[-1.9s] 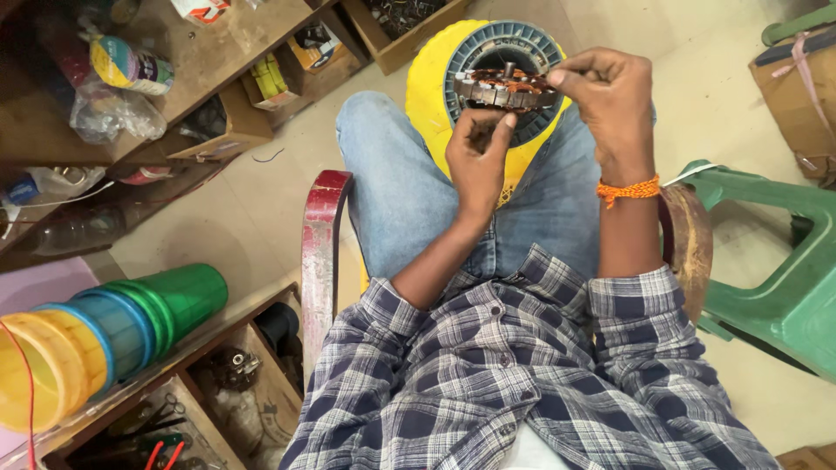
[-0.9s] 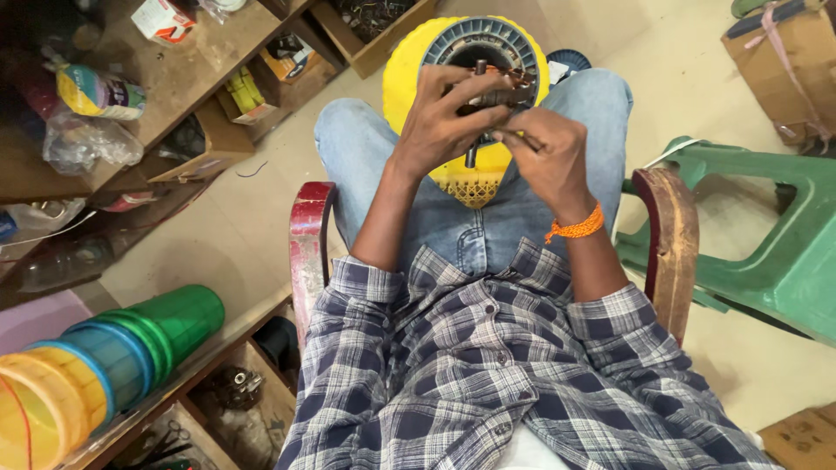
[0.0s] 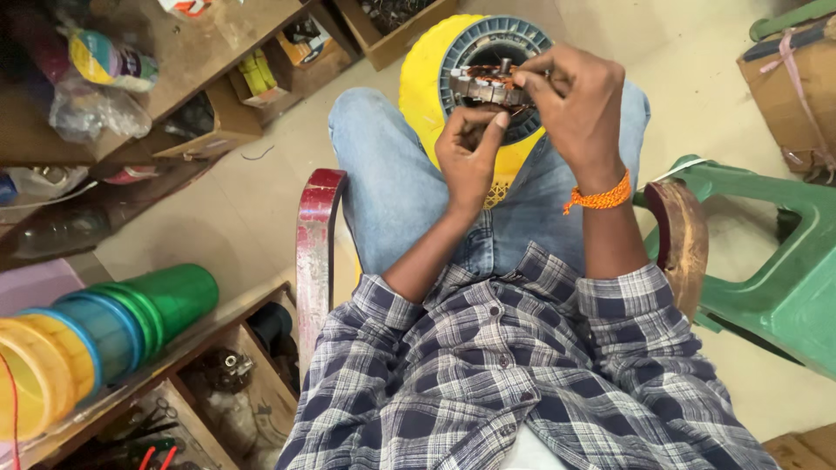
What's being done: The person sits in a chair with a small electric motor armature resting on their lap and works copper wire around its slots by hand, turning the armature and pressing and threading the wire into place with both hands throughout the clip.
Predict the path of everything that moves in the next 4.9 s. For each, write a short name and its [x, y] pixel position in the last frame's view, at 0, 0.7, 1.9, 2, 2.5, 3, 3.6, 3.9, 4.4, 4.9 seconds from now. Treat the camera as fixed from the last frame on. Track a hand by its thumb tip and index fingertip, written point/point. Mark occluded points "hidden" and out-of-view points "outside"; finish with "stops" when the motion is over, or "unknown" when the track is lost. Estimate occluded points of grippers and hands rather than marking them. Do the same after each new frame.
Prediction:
motor armature with copper windings: [496, 89] [510, 94] [503, 85] [501, 83] [501, 84] [513, 84] [515, 87] [510, 89] [508, 91] [507, 97]
thin copper wire: [513, 77] [555, 98] [514, 144] [522, 146] [522, 125] [550, 107] [538, 79] [526, 72] [555, 78] [534, 125]
left hand: [502, 118]/[497, 121] [526, 127]/[535, 70] [517, 131]/[520, 127] [520, 126]/[522, 121] [513, 131]/[510, 127] [524, 127]/[517, 126] [521, 123]/[513, 124] [520, 122]/[514, 124] [515, 125]/[506, 124] [522, 127]/[532, 65]
right hand: [521, 75]/[531, 70] [561, 99]/[565, 97] [523, 146]/[527, 144] [526, 153]/[528, 148] [532, 128]/[537, 121] [565, 105]/[573, 96] [543, 73]/[554, 67] [535, 69]/[540, 58] [562, 71]/[571, 68] [542, 130]/[551, 125]

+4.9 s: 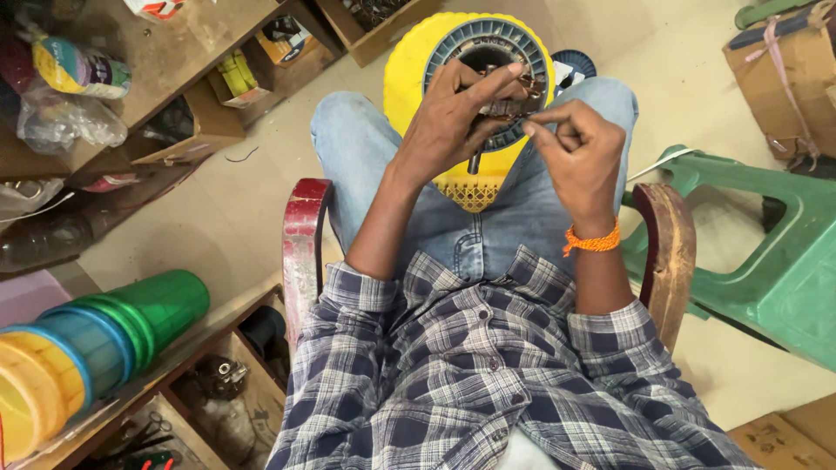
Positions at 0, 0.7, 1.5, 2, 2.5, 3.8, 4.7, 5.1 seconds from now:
thin copper wire: [522, 123] [497, 134] [512, 124] [504, 68] [547, 86] [513, 145] [535, 66] [547, 100]
left hand: [510, 126]/[518, 64] [512, 117]/[533, 92] [494, 129]/[487, 123] [500, 117]/[500, 119] [519, 129]/[507, 85] [504, 132]/[507, 125] [506, 115]/[503, 122] [515, 126]/[517, 82]
right hand: [530, 128]/[539, 123] [504, 136]/[512, 133] [524, 125]/[533, 119] [515, 64]/[521, 63] [554, 89]/[559, 85] [518, 148]/[523, 147] [542, 65]/[546, 60] [553, 103]/[557, 97]

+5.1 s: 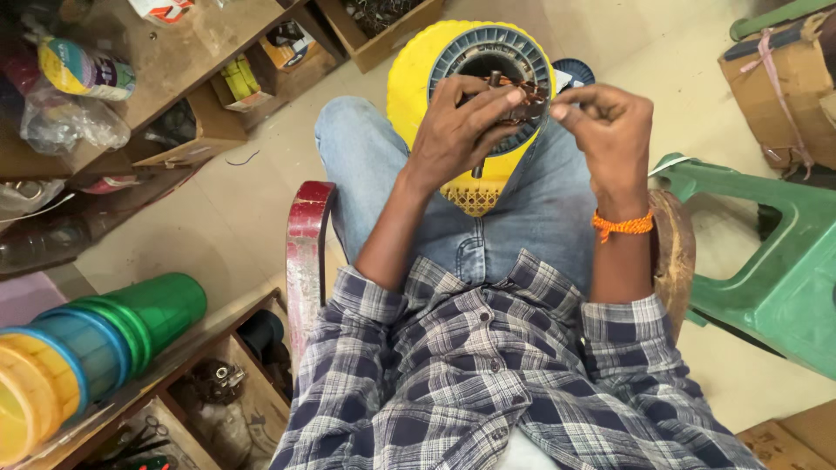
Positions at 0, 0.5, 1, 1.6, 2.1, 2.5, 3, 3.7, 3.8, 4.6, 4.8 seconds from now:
thin copper wire: [547, 107] [512, 133] [502, 147] [508, 116] [525, 69] [548, 92] [520, 141] [502, 154] [512, 154] [523, 69] [539, 67]
left hand: [516, 132]/[518, 90] [511, 129]/[518, 103] [503, 130]/[516, 126] [493, 125]/[487, 130] [503, 118]/[502, 127] [522, 130]/[519, 81] [517, 136]/[517, 93] [498, 141]/[508, 132] [502, 144]/[500, 134] [505, 117]/[506, 124] [508, 115]/[508, 123]
right hand: [553, 110]/[557, 105] [518, 133]/[523, 129] [507, 148]/[514, 146] [521, 115]/[530, 109] [531, 64]/[536, 65] [554, 92]/[559, 93] [527, 143]/[534, 137] [508, 156]/[513, 152] [518, 157]/[523, 155] [528, 61]/[537, 63] [547, 64]/[553, 64]

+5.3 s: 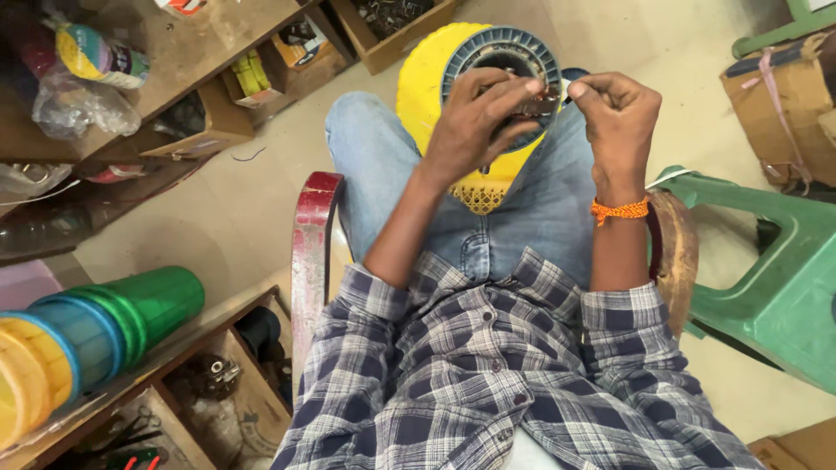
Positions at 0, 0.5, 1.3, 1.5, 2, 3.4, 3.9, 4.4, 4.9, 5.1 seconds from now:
motor armature with copper windings: [509, 98] [506, 101] [499, 90] [499, 90] [493, 90] [488, 99] [490, 93] [492, 91] [495, 93] [499, 99]
thin copper wire: [566, 89] [570, 112] [520, 138] [503, 137] [492, 137] [486, 150] [513, 143] [503, 81] [526, 76] [531, 90]
left hand: [536, 128]/[534, 81] [522, 128]/[504, 63] [505, 111]/[508, 54] [501, 110]/[501, 62] [491, 118]/[518, 105] [487, 131]/[507, 122] [501, 133]/[491, 132] [494, 120]/[493, 129] [501, 115]/[492, 115] [513, 134]/[500, 78]
right hand: [575, 88]/[576, 88] [586, 113]/[591, 111] [527, 141]/[531, 136] [508, 138]/[512, 134] [498, 140]/[502, 135] [493, 151]/[496, 153] [526, 145]/[533, 143] [512, 74]/[519, 74] [536, 71]/[542, 74] [539, 89]/[545, 94]

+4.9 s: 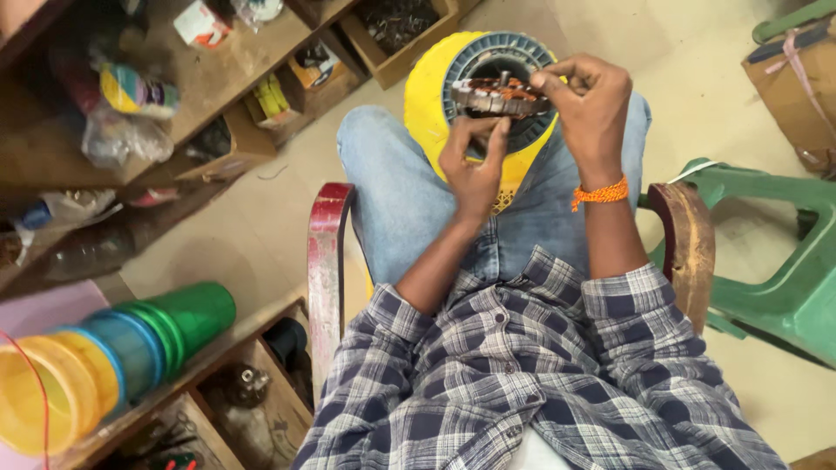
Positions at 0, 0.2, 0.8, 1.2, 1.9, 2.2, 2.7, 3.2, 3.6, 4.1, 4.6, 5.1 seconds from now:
thin copper wire: [530, 80] [536, 93] [512, 134] [504, 136] [520, 140] [507, 91] [529, 84] [541, 126] [519, 142] [514, 148] [536, 136] [563, 137]
left hand: [507, 119]/[498, 119] [520, 137]/[501, 83] [511, 127]/[501, 76] [496, 130]/[519, 120] [497, 133]/[488, 141] [498, 129]/[491, 143] [501, 124]/[494, 139] [508, 134]/[498, 77] [514, 133]/[518, 101] [510, 145]/[520, 134] [523, 122]/[529, 115] [530, 120]/[530, 122]
right hand: [540, 73]/[546, 76] [544, 91]/[551, 95] [518, 136]/[526, 131] [510, 137]/[517, 136] [534, 142]/[541, 135] [517, 90]/[521, 84] [535, 79]/[541, 77] [548, 128]/[551, 121] [530, 144]/[533, 137] [521, 149]/[528, 147] [545, 138]/[549, 130] [567, 134]/[579, 133]

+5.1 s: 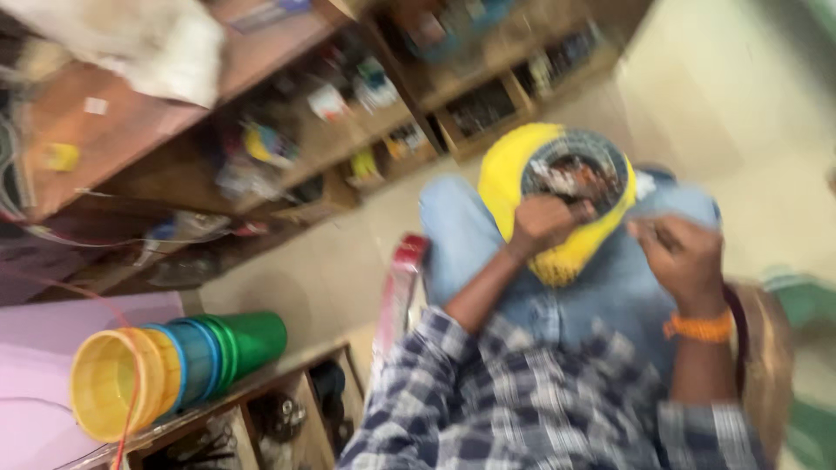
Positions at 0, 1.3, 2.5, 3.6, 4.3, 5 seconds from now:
thin copper wire: [627, 226] [606, 188] [585, 240] [622, 190] [579, 230] [576, 176]
left hand: [596, 206]/[596, 208] [583, 212]/[580, 160] [572, 217]/[568, 213] [587, 214]/[587, 167] [580, 217]/[592, 213] [564, 207]/[557, 218]
right hand: [631, 224]/[643, 225] [614, 188]/[617, 186] [591, 246]/[597, 244] [631, 192]/[633, 191] [585, 231]/[593, 230] [585, 173]/[594, 173]

